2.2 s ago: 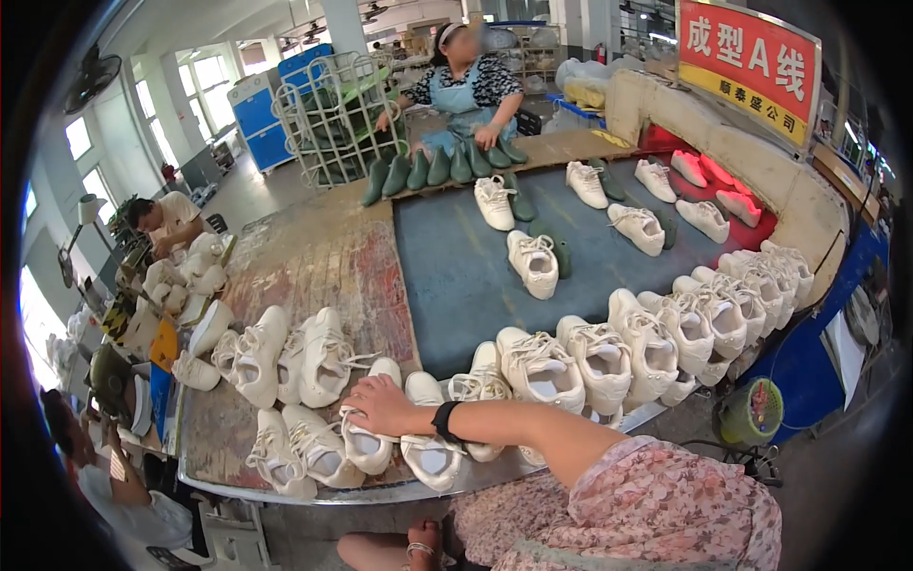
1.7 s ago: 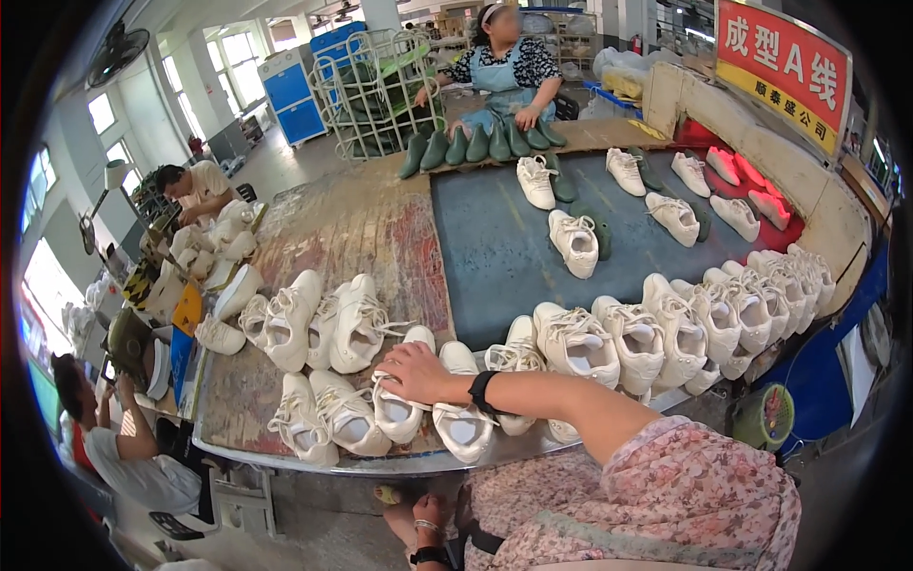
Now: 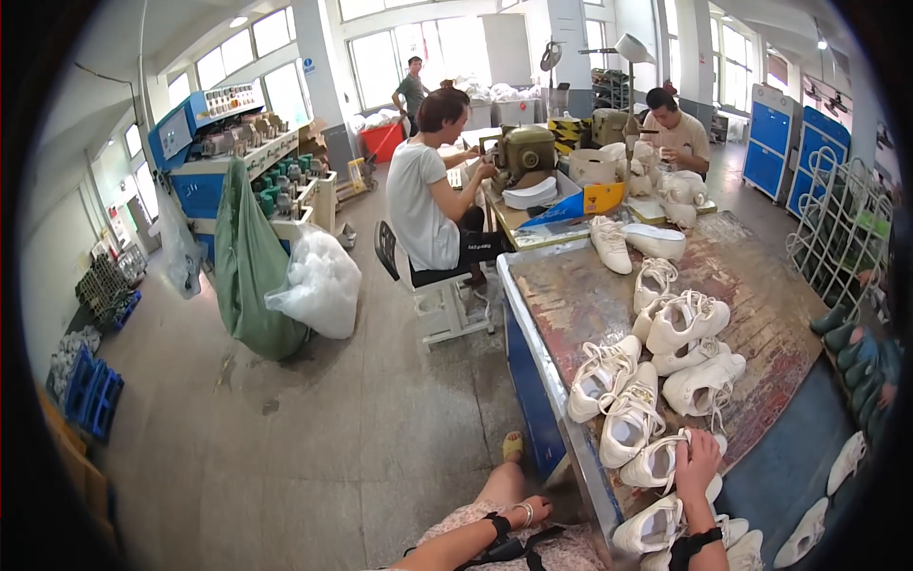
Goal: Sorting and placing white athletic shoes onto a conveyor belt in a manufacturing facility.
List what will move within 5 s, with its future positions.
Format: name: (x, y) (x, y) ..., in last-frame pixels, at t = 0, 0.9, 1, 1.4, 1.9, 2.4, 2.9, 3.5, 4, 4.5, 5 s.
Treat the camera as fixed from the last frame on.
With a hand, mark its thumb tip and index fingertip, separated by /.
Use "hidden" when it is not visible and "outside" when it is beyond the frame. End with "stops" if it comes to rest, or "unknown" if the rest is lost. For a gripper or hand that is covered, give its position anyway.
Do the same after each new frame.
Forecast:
left hand: (552, 507)/(550, 508) (541, 503)/(544, 507) stops

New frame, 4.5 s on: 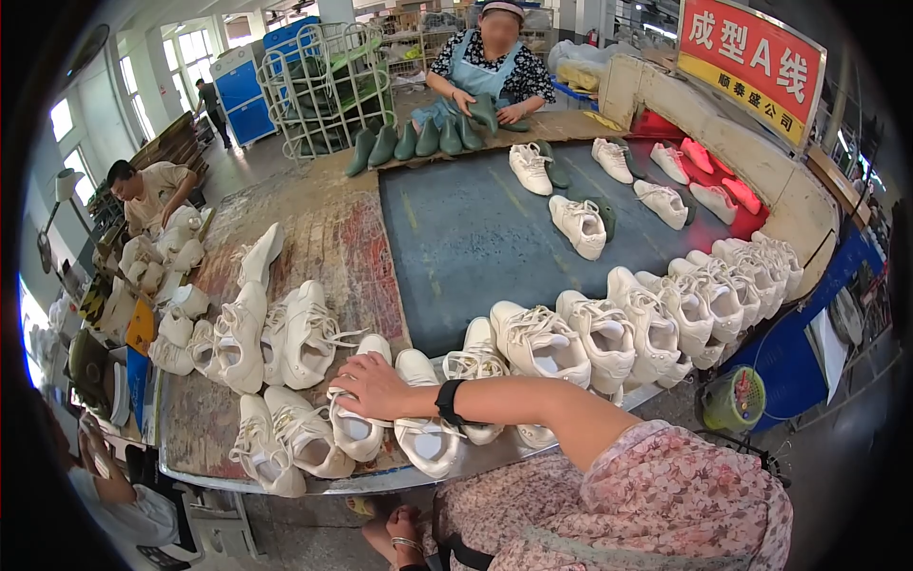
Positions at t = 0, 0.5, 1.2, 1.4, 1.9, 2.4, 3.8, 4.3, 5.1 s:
white lace-up sneaker: (241, 335) (241, 335) (241, 335) (241, 335) (241, 335) (237, 345) (239, 355) stops
white lace-up sneaker: (260, 254) (260, 254) (260, 254) (260, 254) (260, 254) (260, 254) (264, 250) (352, 262) (348, 283)
left hand: (404, 511)/(410, 507) (405, 511)/(409, 509) (408, 509)/(411, 503) (410, 509)/(413, 503) (303, 517)/(302, 510) (234, 460)/(229, 468) (229, 463)/(215, 462) (228, 461)/(215, 460) (235, 458)/(220, 458)
right hand: (341, 402)/(337, 385) (341, 405)/(336, 387) (347, 397)/(340, 382) (348, 398)/(339, 382) (353, 397)/(343, 378) (241, 353)/(267, 354) (269, 296)/(264, 283) (386, 280)/(369, 270) (197, 308)/(195, 284)

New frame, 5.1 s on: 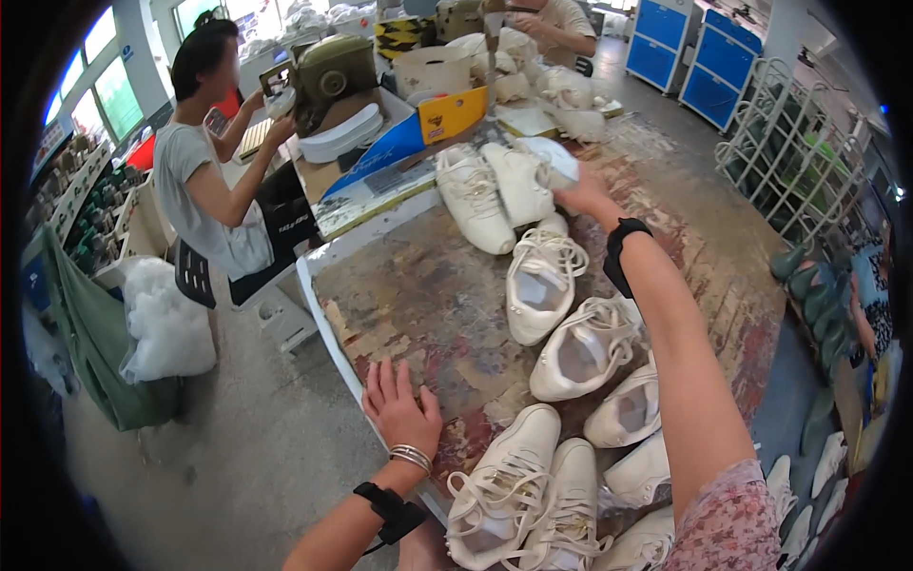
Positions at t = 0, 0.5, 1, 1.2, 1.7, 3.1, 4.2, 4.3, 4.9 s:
white lace-up sneaker: (731, 428) (722, 452) stops
white lace-up sneaker: (549, 160) (770, 305) (763, 370) (734, 353) stops
white lace-up sneaker: (519, 183) (519, 183) (519, 183) (519, 183) (512, 181) (588, 175) (610, 176) (605, 183) (634, 286)
white lace-up sneaker: (474, 198) (474, 198) (474, 198) (474, 198) (474, 198) (465, 229) (609, 502) stops
left hand: (423, 391)/(403, 367) (397, 371)/(384, 346) (411, 372)/(394, 351) (415, 379)/(395, 356) (424, 388)/(405, 364) (430, 385)/(413, 360) (420, 396)/(402, 369) (419, 397)/(401, 369) (421, 378)/(404, 354)
right hand: (561, 191)/(582, 166) (804, 302)/(785, 322) (801, 369)/(779, 391) (742, 393)/(730, 408) (529, 208)/(547, 190) (481, 260)/(503, 239) (623, 205)/(625, 183) (620, 209)/(623, 188) (678, 333)/(690, 317)

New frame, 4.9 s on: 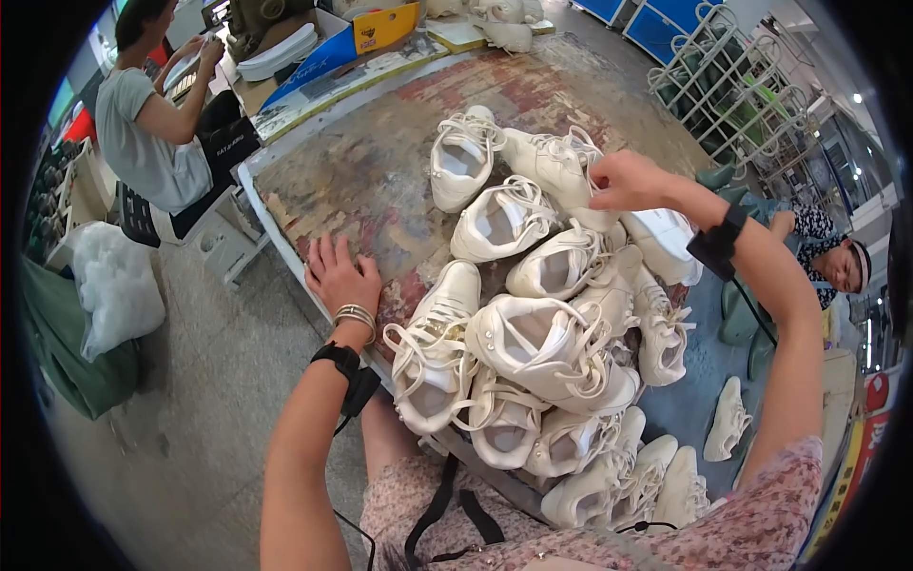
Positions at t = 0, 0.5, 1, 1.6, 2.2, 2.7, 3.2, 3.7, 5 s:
white lace-up sneaker: (506, 218) (495, 225) (614, 97) (612, 252) (499, 215) stops
white lace-up sneaker: (561, 263) (561, 263) (561, 263) (561, 263) (562, 249) (774, 283) (762, 350) (770, 361) (770, 361)
right hand: (599, 205)/(610, 192) (537, 243)/(518, 227) (630, 122)/(649, 98) (602, 180)/(635, 194) (586, 257)/(574, 212) (779, 293)/(774, 291) (733, 368)/(747, 359) (730, 318)/(736, 299) (702, 377)/(704, 366)

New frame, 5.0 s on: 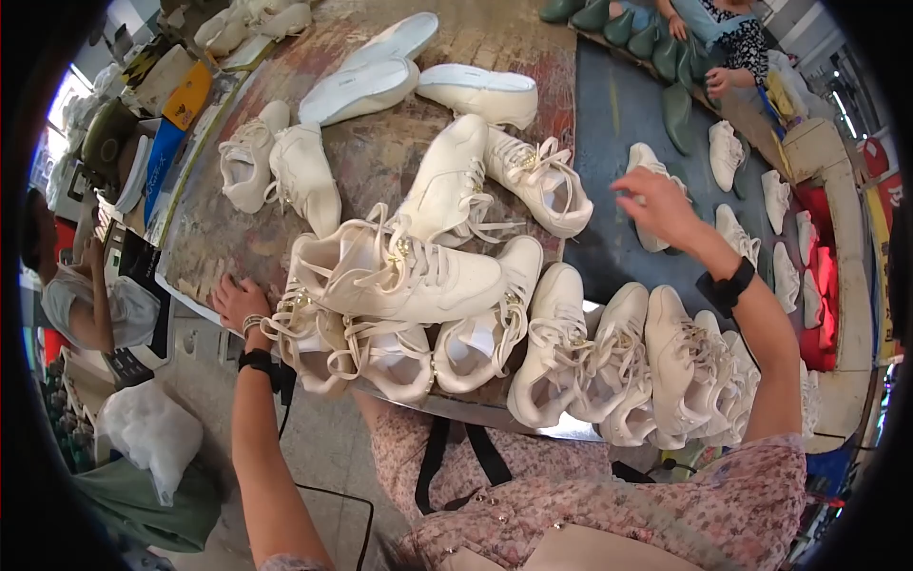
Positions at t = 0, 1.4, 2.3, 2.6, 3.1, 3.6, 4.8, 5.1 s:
white lace-up sneaker: (405, 274) (630, 124) (435, 258) (437, 251) stops
white lace-up sneaker: hidden hidden (279, 36) (279, 36) (296, 37) (277, 65) (433, 132) (433, 132)
white lace-up sneaker: (311, 317) (311, 317) (311, 317) (311, 317) (311, 317) (311, 317) (305, 322) (317, 262)
left hand: (244, 282)/(229, 276) (233, 294)/(220, 286) (255, 282)/(239, 275) (258, 292)/(240, 286) (264, 299)/(251, 287) (265, 297)/(251, 282) (292, 344)/(295, 337) (260, 318)/(264, 278)
right hand: (627, 203)/(623, 190) (647, 127)/(636, 139) (463, 271)/(449, 214) (374, 93)/(376, 87) (322, 20)/outside (278, 81)/(290, 55) (465, 237)/(440, 196) (579, 303)/(552, 197)

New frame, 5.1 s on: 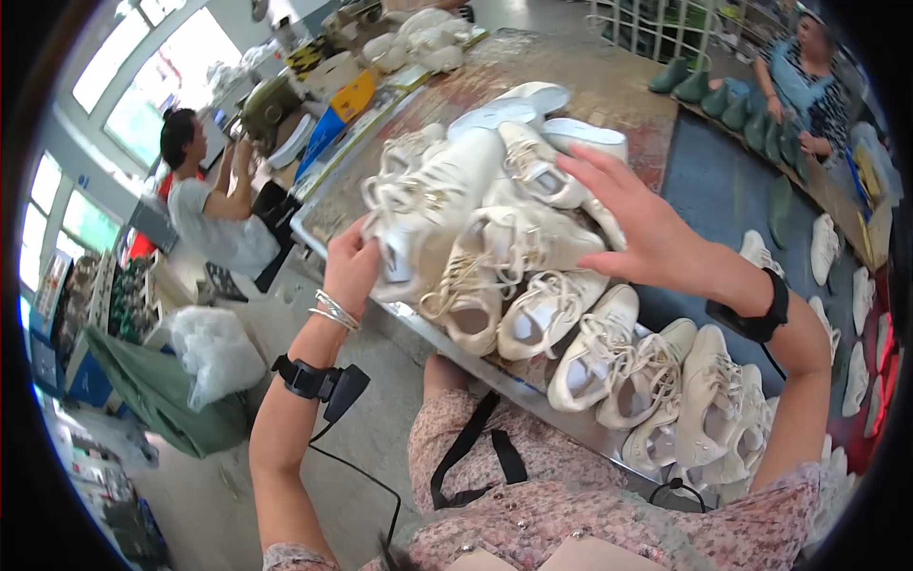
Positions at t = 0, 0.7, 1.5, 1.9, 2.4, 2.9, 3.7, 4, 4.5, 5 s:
white lace-up sneaker: (431, 211) (509, 133) hidden hidden (387, 262) (420, 234) (666, 238) (541, 340) (403, 263) (416, 256)
white lace-up sneaker: (471, 295) (471, 295) (713, 109) (782, 185) (761, 203) (782, 204) stops
left hand: (378, 243)/(390, 222) (446, 137)/(457, 129) (362, 283)/(358, 281) (371, 276)/(375, 273) (357, 296)/(362, 291) (374, 285)/(378, 272) (443, 292)/(459, 280) (504, 359)/(503, 323) (388, 267)/(393, 258) (386, 247)/(385, 240)
right hand: (587, 256)/(560, 171) (513, 315)/(501, 310) (749, 85)/(746, 108) (771, 165)/(782, 165) (768, 227)/(765, 220) (695, 221)/(680, 193) (682, 273)/(665, 265) (556, 362)/(561, 341) (626, 221)/(638, 204) (624, 233)/(645, 213)

